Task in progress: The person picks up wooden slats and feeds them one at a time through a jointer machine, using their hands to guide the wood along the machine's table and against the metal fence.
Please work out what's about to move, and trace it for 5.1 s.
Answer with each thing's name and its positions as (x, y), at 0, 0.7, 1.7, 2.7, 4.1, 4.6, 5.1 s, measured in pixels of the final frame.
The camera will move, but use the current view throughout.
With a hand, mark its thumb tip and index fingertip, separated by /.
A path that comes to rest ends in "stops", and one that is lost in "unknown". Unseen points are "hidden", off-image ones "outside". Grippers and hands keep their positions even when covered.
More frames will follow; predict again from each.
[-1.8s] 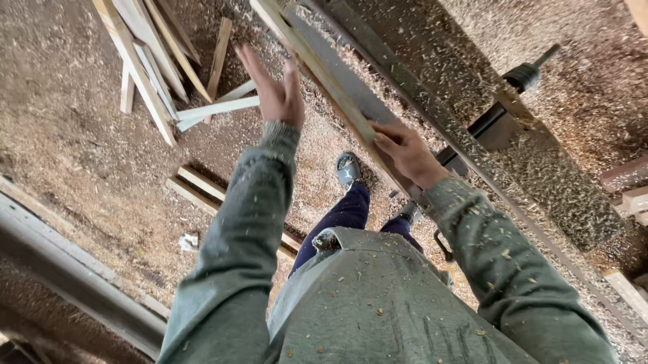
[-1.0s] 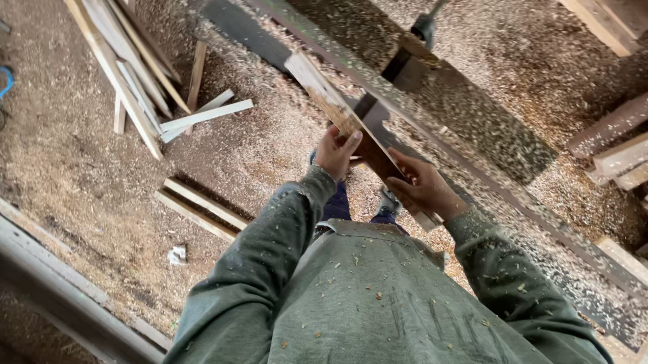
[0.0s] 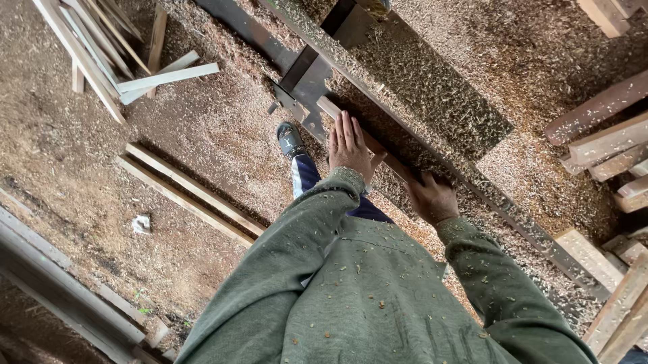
pale planed wooden slat: (373, 145) (353, 115) (339, 101) (325, 83) (268, 22) (248, 11) (290, 65)
left hand: (387, 153)/(351, 114) (372, 130)/(334, 88) (359, 116)/(320, 75) (344, 90)/(304, 49) (285, 28)/outside outside (294, 83)/(298, 70)
right hand: (405, 186)/(406, 179) (390, 161)/(387, 146) (382, 153)/(379, 135) (373, 137)/(368, 118) (326, 78)/(317, 58) (285, 46)/(275, 34) (346, 108)/(330, 102)

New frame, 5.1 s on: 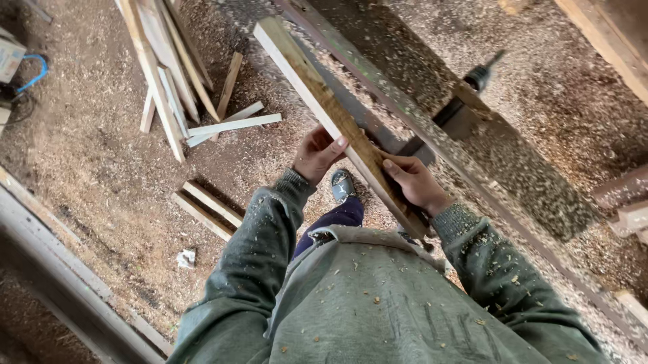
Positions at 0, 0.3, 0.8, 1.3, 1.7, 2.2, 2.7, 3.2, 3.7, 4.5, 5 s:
pale planed wooden slat: (339, 123) (368, 112) (443, 224) (428, 229) (430, 227) (434, 232) (429, 222) (416, 197) (409, 186) (398, 171) (393, 163)
left hand: (344, 141)/(345, 128) (390, 157)/(377, 128) (430, 225)/(436, 208) (436, 252)/(448, 228) (431, 240)/(415, 201) (436, 244)/(424, 209) (439, 232)/(407, 196) (430, 213)/(398, 175) (423, 198)/(393, 161) (410, 183)/(380, 149) (406, 176)/(375, 141)
right hand: (386, 164)/(371, 157) (449, 181)/(446, 166) (453, 254)/(476, 223) (453, 271)/(455, 256) (458, 278)/(462, 267) (466, 280)/(466, 265) (456, 270)/(456, 263) (453, 236)/(452, 221) (439, 238)/(442, 221) (430, 223)/(434, 206) (427, 217)/(429, 200)

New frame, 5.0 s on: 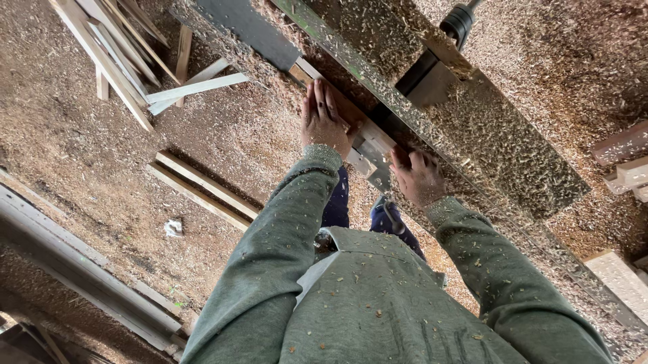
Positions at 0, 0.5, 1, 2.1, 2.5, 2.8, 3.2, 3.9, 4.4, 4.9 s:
pale planed wooden slat: (349, 111) (342, 103) (332, 84) outside (256, 80) (267, 148) (271, 171) (222, 106) hidden hidden
left hand: (362, 126)/(325, 85) (356, 117)/(315, 74) (346, 96)/(304, 53) (247, 6)/outside (257, 92)/(261, 83) (266, 146)/(266, 138) (263, 166)/(265, 164) (218, 174)/(227, 171) (236, 158)/(240, 151) (292, 199)/(294, 180)
right hand: (391, 171)/(393, 152) (385, 163)/(388, 144) (378, 146)/(379, 127) (302, 62)/(295, 39) (302, 107)/(293, 127) (320, 158)/(306, 167) (357, 183)/(352, 171) (233, 94)/(237, 89) (252, 108)/(266, 91) (407, 229)/(406, 214)

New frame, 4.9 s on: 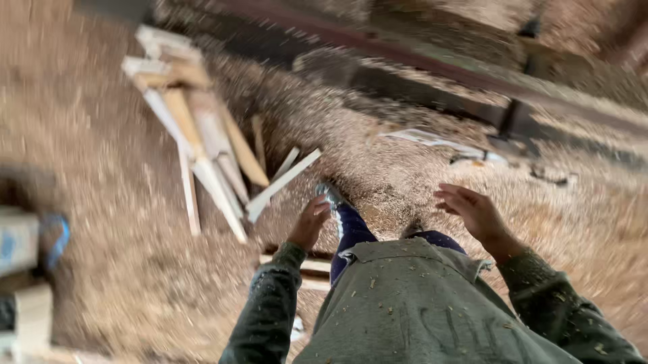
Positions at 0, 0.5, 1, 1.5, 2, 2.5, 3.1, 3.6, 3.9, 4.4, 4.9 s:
rough brown wooden slat: hidden hidden hidden outside outside outside outside outside (560, 253) (481, 182) (507, 201)
left hand: (326, 209)/(322, 196) (434, 224)/(425, 204) (541, 310)/(539, 289) (618, 317)/(602, 303) outside outside/(630, 267) (602, 302)/(574, 278) (465, 324)/(450, 306) (470, 290)/(457, 273) (463, 223)/(442, 210) (502, 201)/(469, 176)
right hand: (450, 196)/(441, 188) (517, 309)/(512, 289) outside outside outside outside outside (640, 302)/(644, 300) (597, 289)/(599, 265) (513, 209)/(510, 194) (535, 231)/(529, 215)

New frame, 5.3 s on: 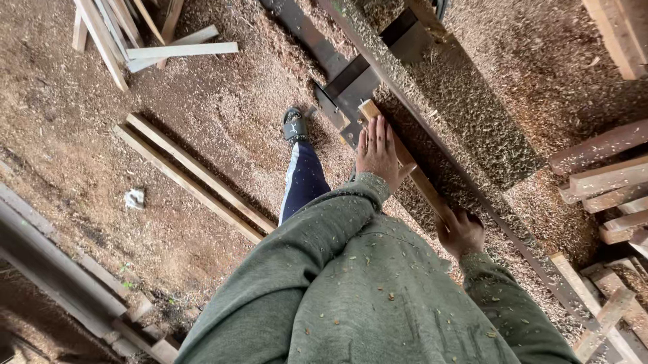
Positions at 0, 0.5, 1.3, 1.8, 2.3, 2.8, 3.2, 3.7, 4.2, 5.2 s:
rough brown wooden slat: (408, 165) (394, 149) (385, 129) (375, 108) (367, 91) (353, 63) (345, 39) (333, 17) outside (304, 6)
left hand: (415, 165)/(385, 123) (406, 150)/(368, 105) (397, 136)/(358, 90) (388, 119)/(348, 72) (380, 106)/(339, 60) (367, 81)/(326, 35) (359, 63)/(318, 16) (350, 47)/outside (327, 13)/outside (270, 25)/(269, 12)
right hand: (435, 217)/(438, 203) (424, 201)/(426, 186) (418, 186)/(420, 173) (408, 174)/(412, 159) (401, 164)/(406, 146) (393, 144)/(395, 125) (386, 127)/(388, 107) (378, 113)/(381, 94) (359, 86)/(361, 65) (371, 100)/(345, 108)

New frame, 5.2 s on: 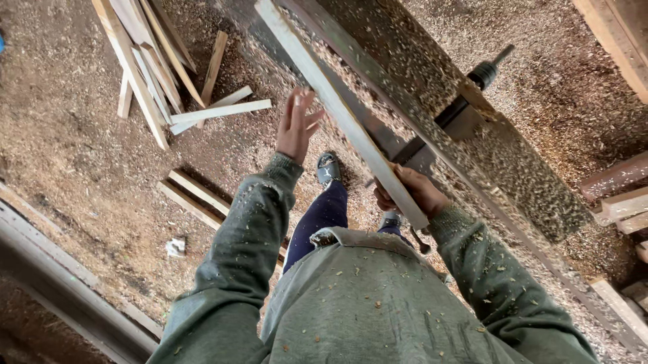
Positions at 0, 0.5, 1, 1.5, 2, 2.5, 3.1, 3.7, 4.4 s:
rough brown wooden slat: (342, 114) (413, 200) (433, 221) (419, 220) (410, 198) (403, 179) (395, 163) (389, 154) (380, 144)
left hand: (301, 101)/(298, 85) (383, 176)/(382, 161) (441, 229)/(426, 205) (430, 234)/(397, 194) (427, 213)/(392, 173) (419, 198)/(384, 156) (411, 183)/(377, 141) (406, 173)/(370, 134) (400, 161)/(361, 120)
right hand: (402, 167)/(376, 173) (459, 247)/(446, 267) (460, 291)/(468, 259) (448, 264)/(450, 249) (441, 248)/(444, 233) (435, 232)/(436, 215) (427, 218)/(429, 200) (423, 212)/(426, 193) (418, 200)/(421, 180)

